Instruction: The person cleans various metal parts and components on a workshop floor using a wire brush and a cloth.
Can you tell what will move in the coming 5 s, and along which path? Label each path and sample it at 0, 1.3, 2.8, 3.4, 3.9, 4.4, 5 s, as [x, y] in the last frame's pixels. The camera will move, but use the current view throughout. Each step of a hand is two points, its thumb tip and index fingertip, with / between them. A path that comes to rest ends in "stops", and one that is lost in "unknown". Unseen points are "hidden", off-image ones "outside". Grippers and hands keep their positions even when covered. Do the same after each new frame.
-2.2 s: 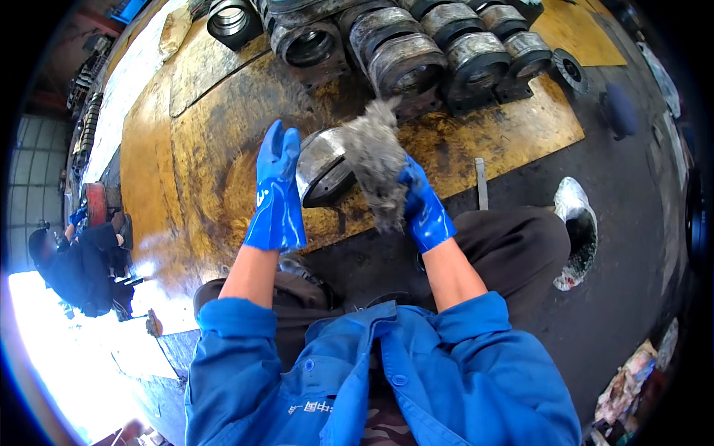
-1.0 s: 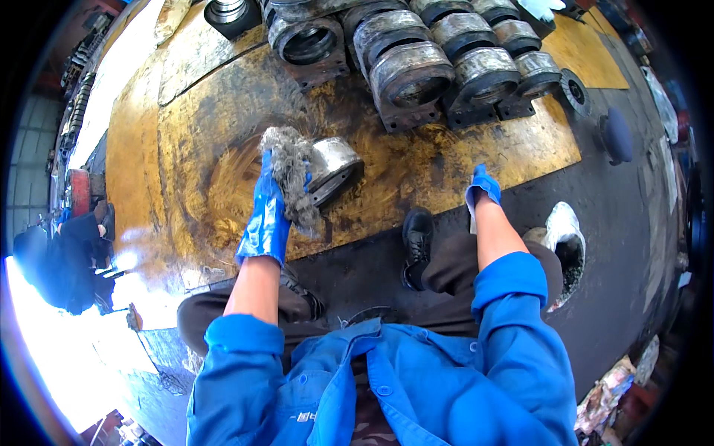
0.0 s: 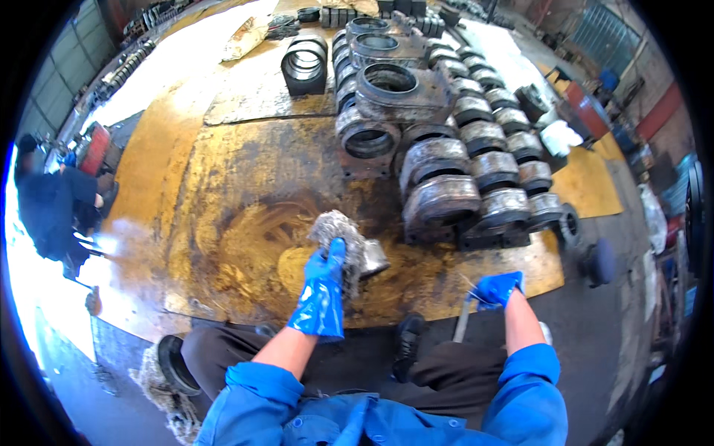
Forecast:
grey cotton waste rag: [340, 243] [315, 275] [230, 242] [234, 241] [238, 244] [241, 242] [249, 244]
thin metal pick tool: [470, 283] [334, 292] [351, 290] [349, 294] [346, 292] [354, 294] [348, 291]
left hand: [337, 239]/[344, 242] [321, 253]/[332, 253] [189, 206]/[206, 193] [196, 210]/[211, 193] [200, 217]/[217, 192] [205, 217]/[223, 193] [214, 217]/[230, 193]
right hand: [471, 298]/[473, 301] [358, 303]/[348, 292] [353, 294]/[348, 302] [353, 300]/[344, 309] [351, 298]/[342, 310] [357, 300]/[348, 312] [349, 300]/[347, 308]

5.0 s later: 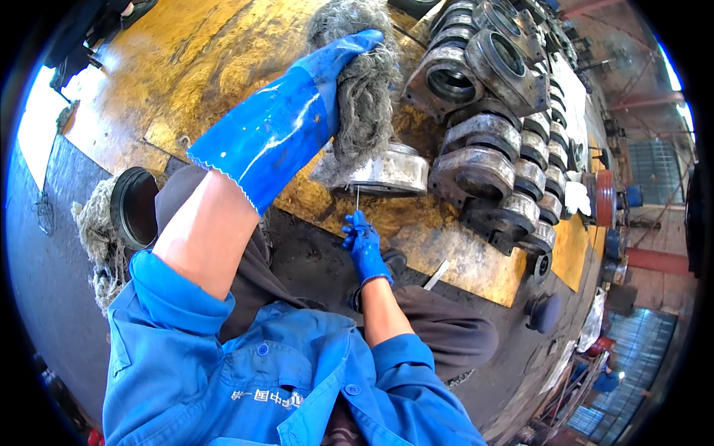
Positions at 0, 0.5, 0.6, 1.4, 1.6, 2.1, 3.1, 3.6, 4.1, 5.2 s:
grey cotton waste rag: [360, 91] [355, 94] [354, 88] [367, 97] [363, 95] [374, 100] [388, 117] [408, 177] [381, 136] [447, 226]
thin metal pick tool: [358, 201] [353, 204] [353, 203] [393, 206] [389, 205] [390, 209] [440, 236] [416, 202] [436, 227] hidden
left hand: [355, 39]/[371, 34] [351, 51]/[368, 44] [347, 44]/[364, 39] [357, 52]/[377, 48] [357, 51]/[376, 49] [373, 54]/[386, 51] [403, 70]/[408, 82] [434, 150]/[442, 157] [402, 101]/[408, 103] [400, 247]/[426, 217]
right hand: [357, 209]/[346, 217] [353, 212]/[340, 222] [351, 214]/[337, 222] [390, 219]/[372, 224] [388, 215]/[371, 222] [388, 219]/[373, 228] [440, 245]/[427, 251] [422, 212]/[411, 226] [446, 247]/[439, 257] [388, 237]/[399, 205]

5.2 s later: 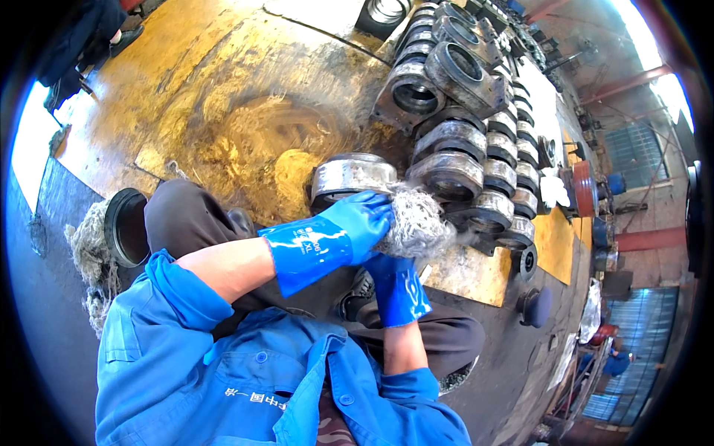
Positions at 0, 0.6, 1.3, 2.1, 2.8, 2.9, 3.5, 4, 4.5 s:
grey cotton waste rag: [415, 221] [384, 223] hidden hidden [359, 230] [361, 203] [379, 195] [385, 195] [346, 131]
left hand: [372, 243]/[393, 212] [344, 201]/[355, 154] [340, 123]/[336, 82] [309, 96]/[296, 65] [320, 96]/[310, 61] [324, 102]/[314, 69] [344, 159]/[341, 145] [342, 161]/[339, 145] [338, 112]/[357, 108]
right hand: [361, 237]/[370, 209] [385, 223]/[374, 215] [341, 190]/[349, 171] [342, 219]/[341, 204] [384, 231]/[372, 211] [382, 211]/[374, 185] [389, 183]/[387, 180] [393, 183]/[394, 179] [344, 133]/[345, 110]

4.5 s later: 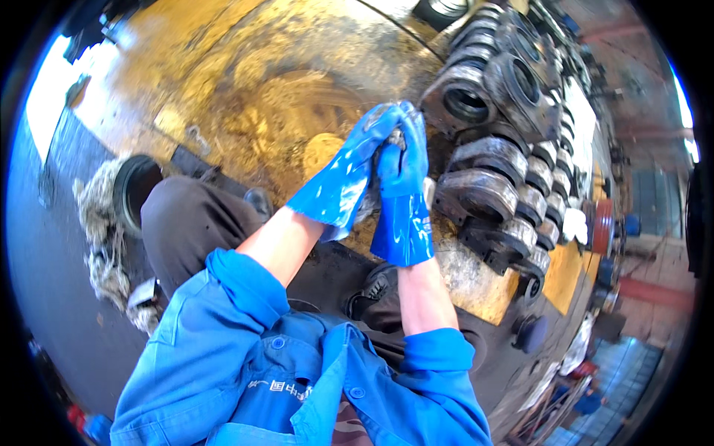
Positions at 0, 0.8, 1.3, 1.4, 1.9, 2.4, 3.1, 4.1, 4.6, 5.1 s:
grey cotton waste rag: [395, 139] [334, 173] [373, 151] [391, 178] [397, 164] [372, 168] [351, 161] [452, 184] [316, 153] [455, 178]
steel bearing housing: [366, 203] [377, 187] [382, 192] [381, 193] [382, 192] [379, 191] [381, 184] [388, 184] stops
left hand: [391, 117]/[412, 115] [333, 185]/[327, 176] [396, 184]/[415, 183] [388, 181]/[407, 181] [381, 169]/[401, 159] [354, 178]/[371, 176] [363, 157]/[378, 148] [341, 123]/[353, 124] [289, 150]/[313, 156] [420, 208]/[420, 164]
right hand: [393, 140]/[398, 114] [418, 171]/[420, 161] [421, 174]/[419, 169] [420, 175]/[418, 170] [423, 174]/[420, 169] [420, 173]/[419, 167] [422, 169]/[422, 164] [446, 183]/[447, 179] [310, 195]/[316, 176] [468, 197]/[475, 191]

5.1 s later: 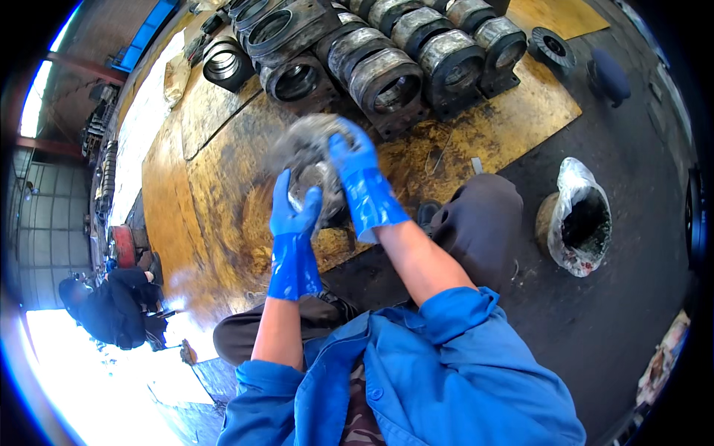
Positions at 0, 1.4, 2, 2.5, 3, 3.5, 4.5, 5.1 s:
grey cotton waste rag: [307, 145] [316, 208] [346, 184] [321, 256] [300, 233] [360, 187] [329, 189] [379, 200]
steel bearing housing: [317, 187] [292, 172] [283, 180] [299, 173] [306, 175] [309, 174] [317, 189] [316, 196]
left hand: [315, 191]/[287, 174] [268, 145]/[265, 134] [257, 146]/[256, 137] [279, 145]/[272, 131] [295, 164]/[274, 144] [309, 172]/[283, 151] [329, 189]/[303, 168] [326, 178]/[306, 161]
right hand: [330, 135]/[334, 120] [306, 222]/[299, 214] [350, 180]/[345, 181] [326, 236]/[319, 232] [292, 208]/[286, 205] [311, 190]/[309, 178] [334, 205]/[331, 198] [362, 196]/[348, 193]

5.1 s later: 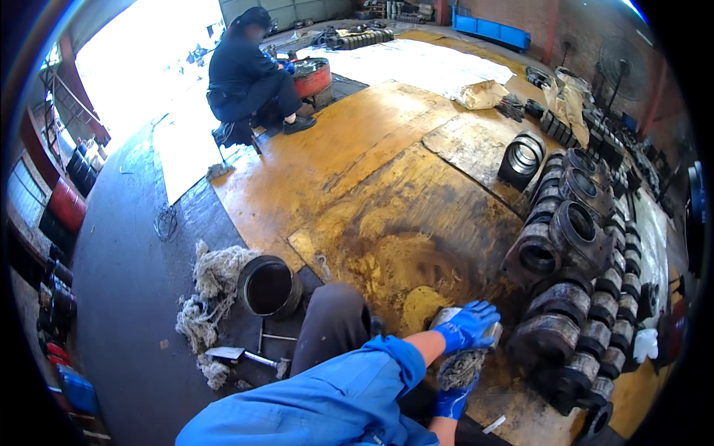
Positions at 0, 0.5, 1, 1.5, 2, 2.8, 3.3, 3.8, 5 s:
grey cotton waste rag: [460, 368] [493, 346] [535, 311] [543, 346] [513, 235] [321, 249] stops
steel bearing housing: [469, 331] [467, 328] [467, 328] [467, 328] [467, 328] [467, 328] [467, 328] [466, 335] [447, 345]
left hand: [490, 339]/[497, 315] [516, 346]/[520, 332] [515, 349]/[533, 337] [516, 312]/[538, 300] [477, 255]/[489, 243] [278, 279]/[278, 280] [486, 303]/[484, 282] [499, 330]/[485, 331] [481, 348]/[460, 356]
right hand: [473, 365]/[470, 350] [507, 359]/[525, 340] [540, 342]/[547, 320] [582, 336]/[584, 327] [571, 325]/[563, 319] [535, 336]/[534, 329] [543, 348]/[542, 344] [595, 235]/[602, 233] unknown

